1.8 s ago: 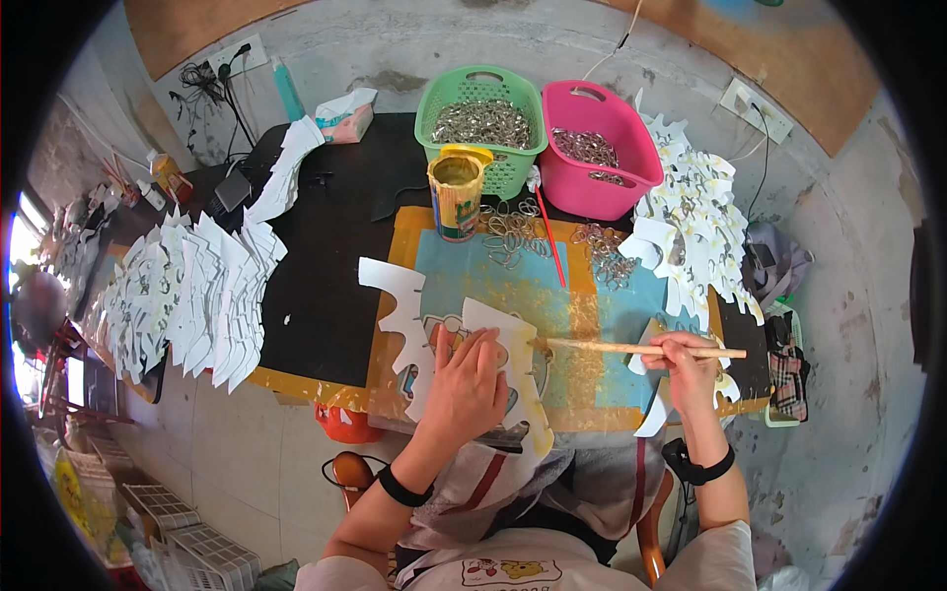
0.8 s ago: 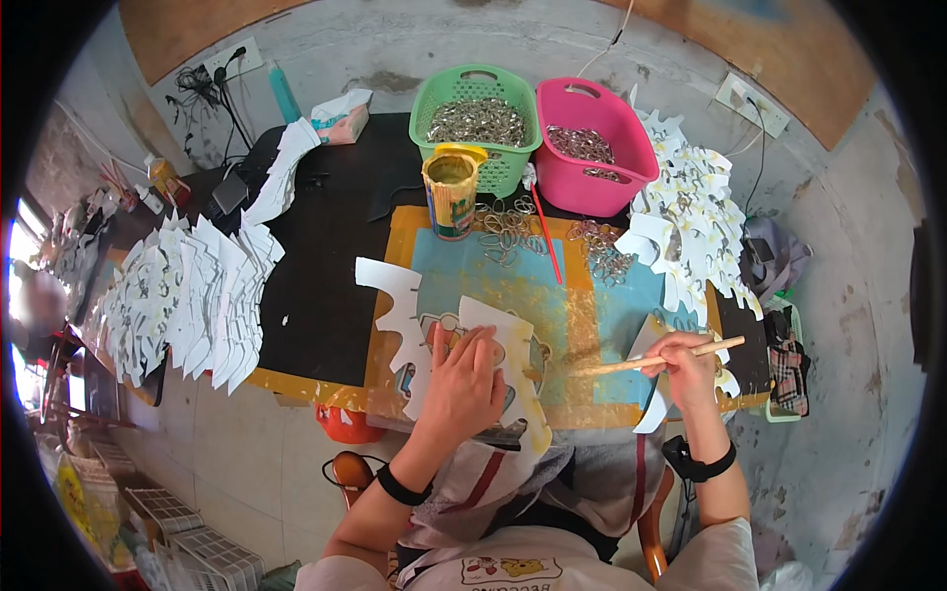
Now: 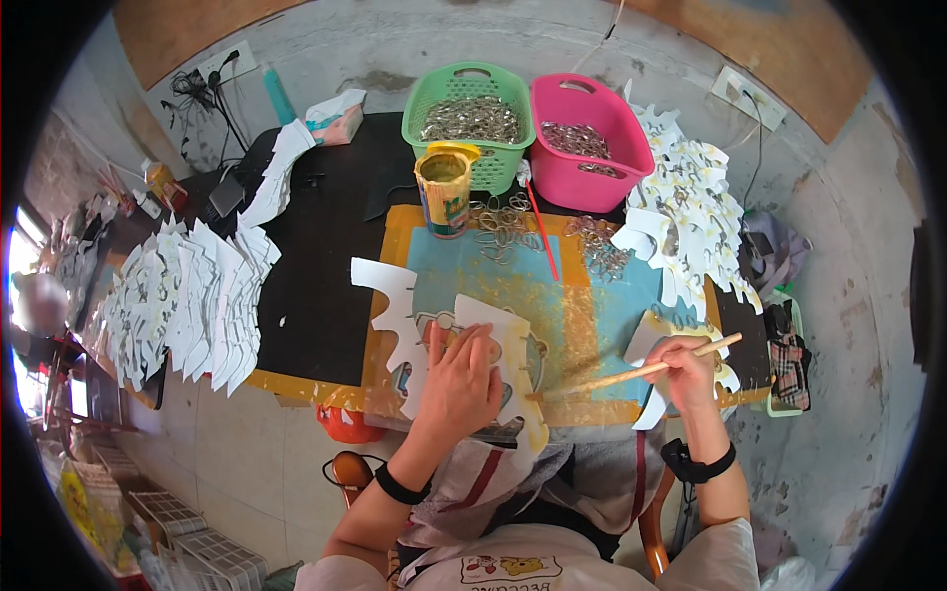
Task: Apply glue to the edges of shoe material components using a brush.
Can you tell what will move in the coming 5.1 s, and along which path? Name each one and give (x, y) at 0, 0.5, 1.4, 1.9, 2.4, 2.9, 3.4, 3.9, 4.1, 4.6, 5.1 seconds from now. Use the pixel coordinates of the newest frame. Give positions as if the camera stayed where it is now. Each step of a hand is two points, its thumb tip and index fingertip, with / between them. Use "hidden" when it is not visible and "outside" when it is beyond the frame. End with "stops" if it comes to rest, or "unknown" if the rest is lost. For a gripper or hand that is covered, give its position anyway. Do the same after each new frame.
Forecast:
wooden glue brush: (639, 371) (646, 383) (649, 418) (644, 436) (639, 434) (635, 405) (627, 394) (625, 398) (624, 403) (612, 418) (618, 386)
left hand: (492, 367)/(493, 329) (491, 368)/(493, 329) (525, 468)/(522, 449) (509, 461)/(508, 457) (505, 466)/(503, 466) (496, 460)/(491, 468) (494, 458)/(485, 471) (507, 473)/(502, 468) (507, 464)/(506, 444) (502, 409)/(499, 374) (505, 409)/(497, 370)
right hand: (674, 354)/(659, 358) (678, 367)/(663, 369) (681, 409)/(666, 409) (672, 425)/(657, 426) (671, 420)/(656, 422) (671, 404)/(657, 400) (662, 392)/(648, 389) (660, 396)/(648, 393) (652, 403)/(641, 399) (632, 427)/(628, 419) (626, 403)/(627, 394)

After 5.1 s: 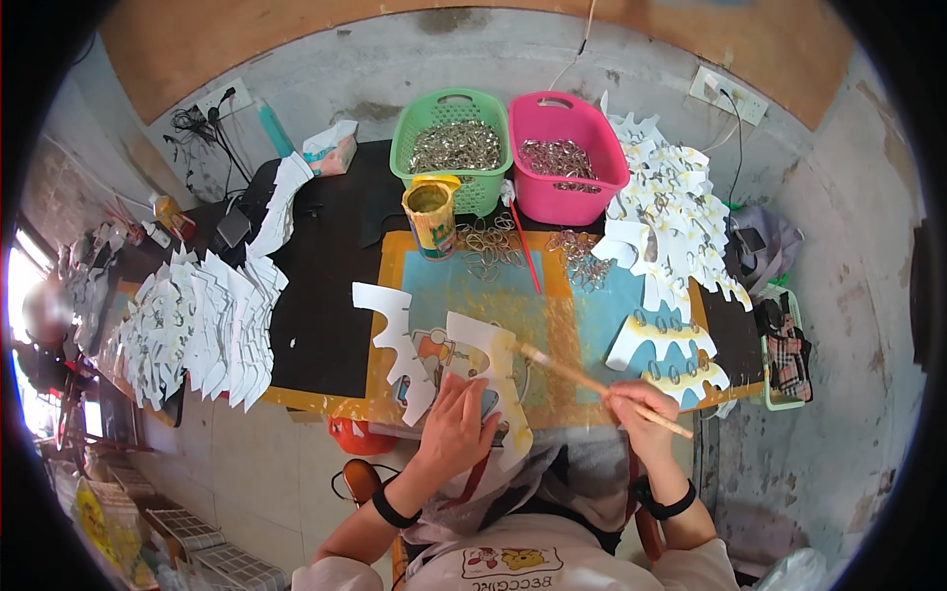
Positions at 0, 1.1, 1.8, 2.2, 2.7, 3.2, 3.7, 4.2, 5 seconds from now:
wooden glue brush: (602, 389) (473, 146) (602, 338) (607, 359) (605, 362) (610, 352) (608, 351) (586, 402) (652, 310)
white notched shoe piece: (502, 381) (502, 381) (502, 381) (502, 381) (502, 381) (502, 381) (502, 381) (501, 379) (539, 317)
left hand: (496, 414)/(486, 379) (499, 403)/(492, 381) (494, 402)/(489, 382) (492, 400)/(488, 383) (492, 400)/(488, 383) (490, 400)/(488, 383) (491, 405)/(487, 375) (459, 356)/(466, 332) (452, 314)/(459, 303)
right hand: (610, 405)/(611, 396) (459, 145)/(473, 156) (621, 330)/(623, 329) (624, 353)/(624, 350) (622, 353)/(624, 354) (630, 348)/(630, 350) (626, 348)/(626, 348) (556, 441)/(578, 431) (625, 362)/(640, 349)

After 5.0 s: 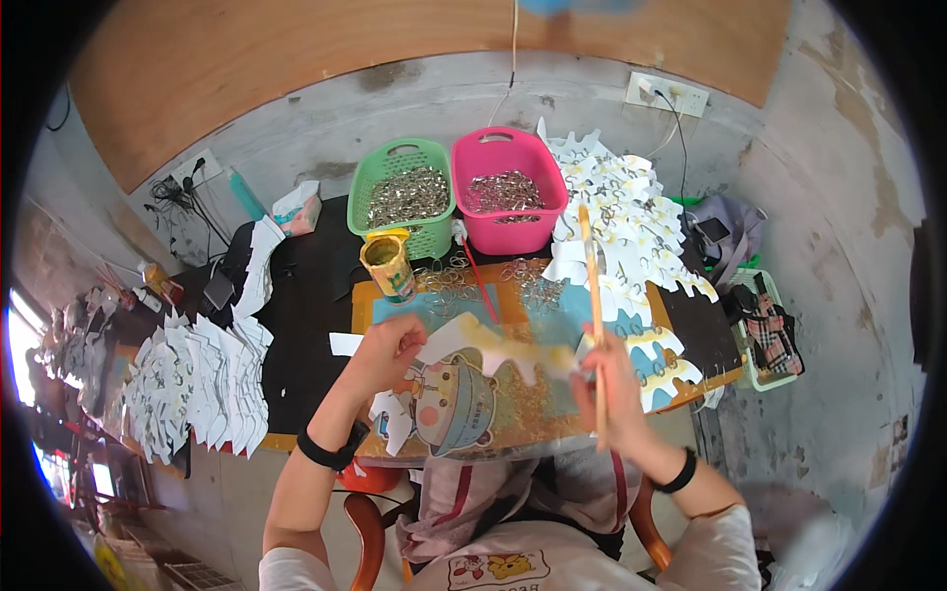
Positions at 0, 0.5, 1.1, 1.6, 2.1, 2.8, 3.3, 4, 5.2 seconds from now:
wooden glue brush: (596, 322) (607, 279) (751, 347) (738, 362) (728, 366) (724, 373) (721, 374) (718, 376) (714, 379)
left hand: (418, 351)/(423, 341) (442, 350)/(436, 350) (445, 317)/(458, 310) (463, 338)/(477, 334) (472, 305)/(475, 294) (500, 325)/(502, 318) (500, 316)/(501, 309) (519, 304)/(514, 298) (520, 321)/(516, 319)
right hand: (580, 374)/(588, 360) (608, 319)/(608, 304) (734, 364)/(741, 364) (725, 374)/(729, 376) (717, 379)/(722, 381) (712, 385)/(718, 387) (713, 387)/(717, 388) (708, 388)/(712, 390) (703, 391)/(707, 394)

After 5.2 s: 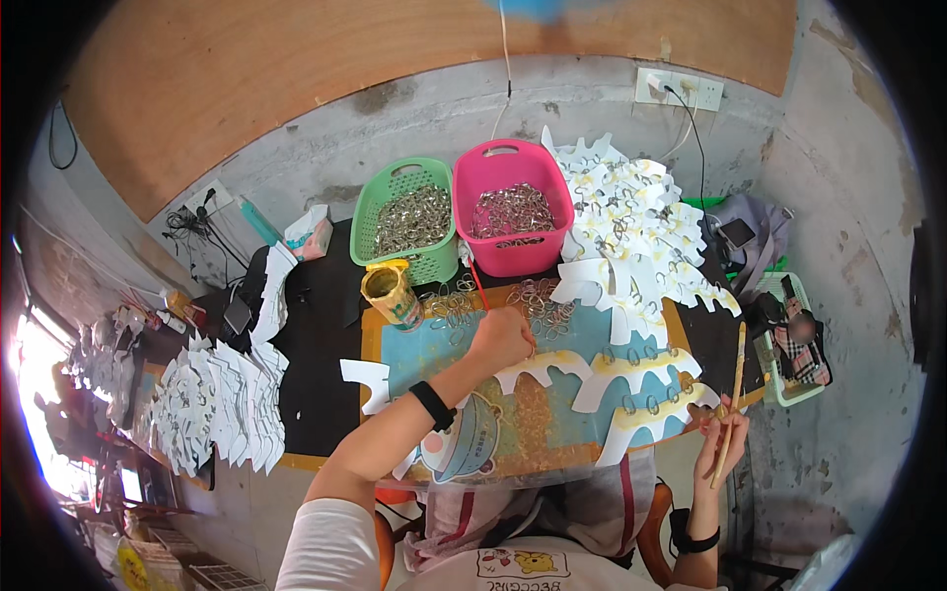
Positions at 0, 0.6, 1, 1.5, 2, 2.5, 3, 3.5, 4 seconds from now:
wooden glue brush: (732, 405) (732, 408) (733, 410) (732, 410) (732, 411) (734, 414) (734, 416) (742, 397) (741, 383)
left hand: (530, 345)/(528, 342) (530, 345)/(532, 342) (532, 344)/(535, 343) (534, 342)/(541, 341) (529, 343)/(531, 340) (532, 332)/(528, 325) (544, 330)/(540, 314) (531, 333)/(538, 315) (550, 340)/(548, 333)
right hand: (720, 417)/(724, 421) (721, 420)/(724, 423) (721, 421)/(724, 423) (720, 422)/(723, 424) (720, 422)/(723, 424) (721, 423)/(724, 426) (721, 427)/(726, 432) (725, 411)/(733, 407) (727, 402)/(734, 394)

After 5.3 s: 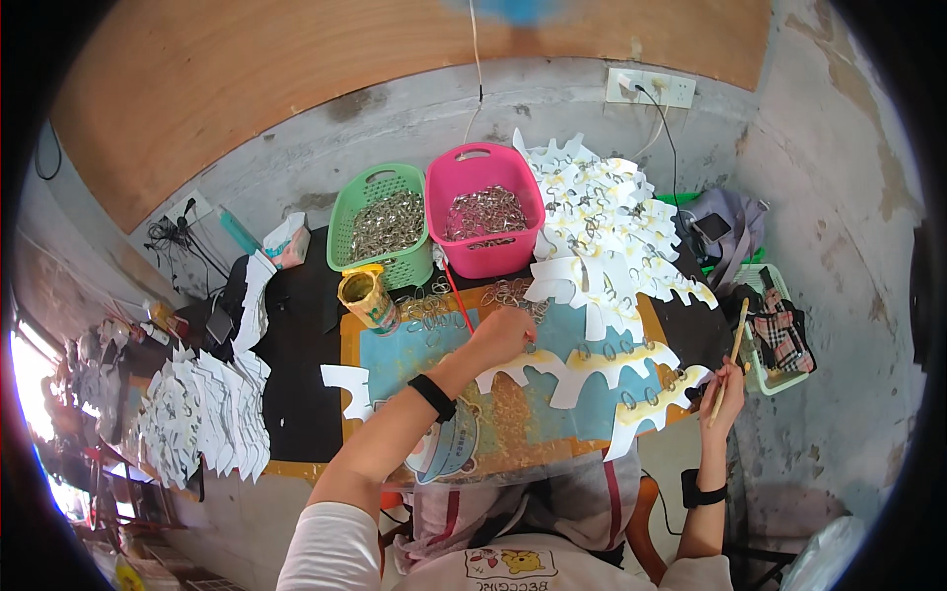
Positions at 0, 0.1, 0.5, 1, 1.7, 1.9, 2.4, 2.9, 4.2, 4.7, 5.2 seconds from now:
wooden glue brush: (729, 363) (730, 363) (733, 362) (736, 308) (363, 259) (365, 258) (463, 285) (471, 403) (472, 478) (485, 492) (510, 427)
white notched shoe piece: (360, 396) (360, 396) (360, 396) (360, 396) (376, 408) (377, 408) (400, 411) (417, 426) stops
left hand: (526, 338)/(532, 335) (526, 340)/(534, 339) (528, 346)/(534, 340) (495, 306)/(499, 296) (402, 468)/(384, 443) (405, 467)/(389, 447) (422, 461)/(414, 456) (415, 450)/(403, 440) (397, 425)/(380, 403) stops
right hand: (724, 378)/(726, 371) (725, 378)/(725, 373) (725, 374)/(725, 375) (764, 337)/(743, 320) (345, 265)/(365, 258) (349, 266)/(368, 264) (469, 244)/(474, 267) (483, 398)/(478, 395) (507, 510)/(489, 503) (531, 527)/(514, 521) (539, 427)/(541, 416)

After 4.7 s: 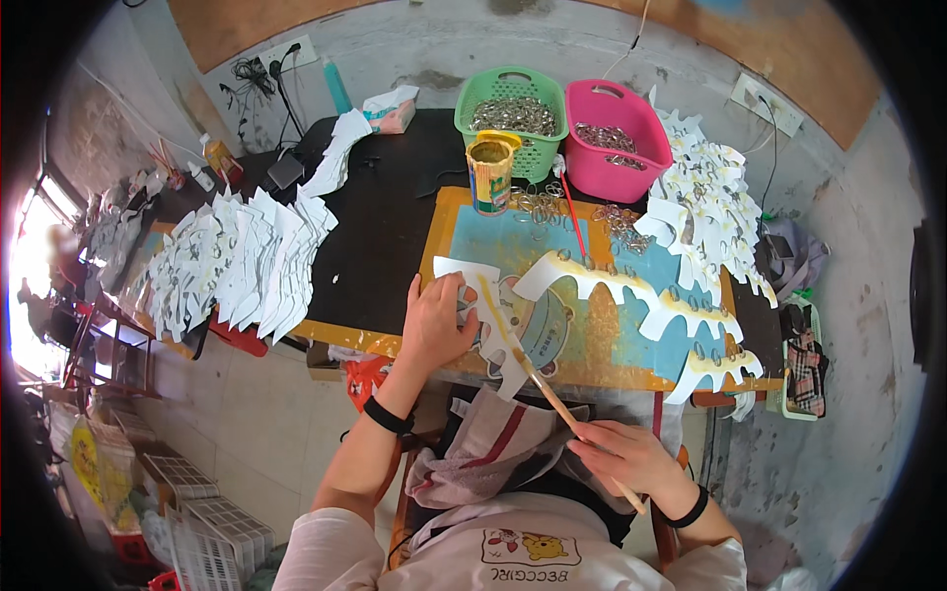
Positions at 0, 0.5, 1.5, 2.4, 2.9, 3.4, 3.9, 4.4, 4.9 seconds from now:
wooden glue brush: (559, 403) (636, 322) (580, 286) (590, 281) (591, 278) (587, 260) (593, 259) (596, 268) (597, 266)
right hand: (595, 455)/(584, 442) (674, 323)/(666, 319) (577, 270)/(574, 265) (603, 268)/(597, 265) (599, 255)/(594, 258) (594, 246)/(587, 248) (603, 244)/(594, 249) stops

